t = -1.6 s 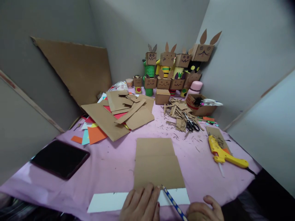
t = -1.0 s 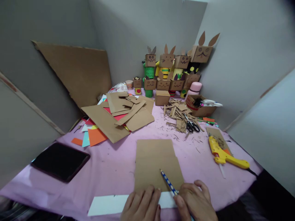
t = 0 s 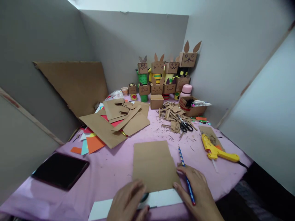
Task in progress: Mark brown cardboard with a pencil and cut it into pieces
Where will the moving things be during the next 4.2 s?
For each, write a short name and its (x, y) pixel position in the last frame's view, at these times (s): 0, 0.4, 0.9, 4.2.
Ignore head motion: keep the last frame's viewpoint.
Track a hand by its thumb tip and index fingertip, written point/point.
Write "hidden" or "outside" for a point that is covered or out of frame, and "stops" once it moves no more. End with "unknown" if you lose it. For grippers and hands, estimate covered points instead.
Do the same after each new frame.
blue patterned pencil: (186, 176) (185, 176) (190, 164) (181, 172)
long cardboard strip, white on one side: (137, 203) (137, 203) (137, 203) (136, 182)
right hand: (177, 184)/(177, 171) (177, 184)/(176, 172) (180, 167)/(182, 163) (173, 176)/(174, 177)

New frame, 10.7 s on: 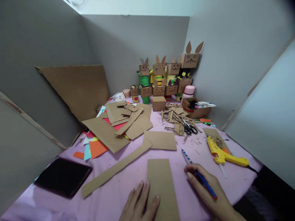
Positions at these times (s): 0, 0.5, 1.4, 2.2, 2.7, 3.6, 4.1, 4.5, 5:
blue patterned pencil: (199, 174) (204, 165) (185, 128) (186, 131) (185, 131) (177, 146) (178, 147) (177, 148) (178, 152)
brown cardboard rectangle: (162, 189) (167, 179) (157, 132) (156, 133) (156, 133) (157, 137) (157, 136) (156, 135) (153, 133)
right hand: (189, 174)/(186, 171) (189, 163)/(192, 163) (176, 125)/(179, 127) (176, 127)/(179, 129) (175, 129)/(178, 131) (174, 142)/(167, 145) (173, 141)/(167, 144) (172, 143)/(167, 147) (170, 147)/(166, 154)

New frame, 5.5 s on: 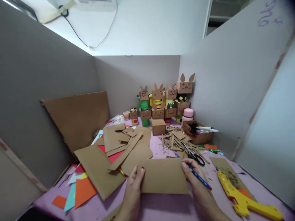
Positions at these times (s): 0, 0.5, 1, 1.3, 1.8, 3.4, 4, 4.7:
blue patterned pencil: (194, 173) (196, 177) (206, 170) (200, 169) (198, 168) (199, 172) (192, 176) (199, 174)
brown cardboard rectangle: (163, 176) (163, 182) (167, 168) (165, 163) (165, 162) (163, 165) (159, 167) (162, 171)
right hand: (184, 163)/(182, 163) (179, 168)/(179, 176) (190, 156)/(186, 161) (186, 157)/(181, 161) (186, 157)/(180, 159) (180, 165)/(181, 164) (178, 167)/(174, 166) (189, 161)/(183, 158)

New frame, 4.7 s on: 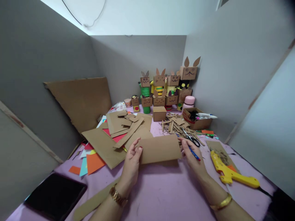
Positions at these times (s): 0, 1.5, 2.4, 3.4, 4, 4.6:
blue patterned pencil: (192, 151) (192, 217) outside outside (204, 181) (191, 152)
brown cardboard rectangle: (159, 149) (163, 215) (163, 215) (163, 215) (159, 178) (156, 146)
left hand: (143, 147)/(139, 139) outside/(156, 196) outside/(157, 193) outside/(156, 193) (153, 193)/(150, 166) (140, 144)/(139, 139)
right hand: (183, 141)/(179, 139) (171, 197)/(175, 214) (175, 202)/outside (181, 217)/outside (177, 160)/(171, 158) (175, 141)/(171, 142)

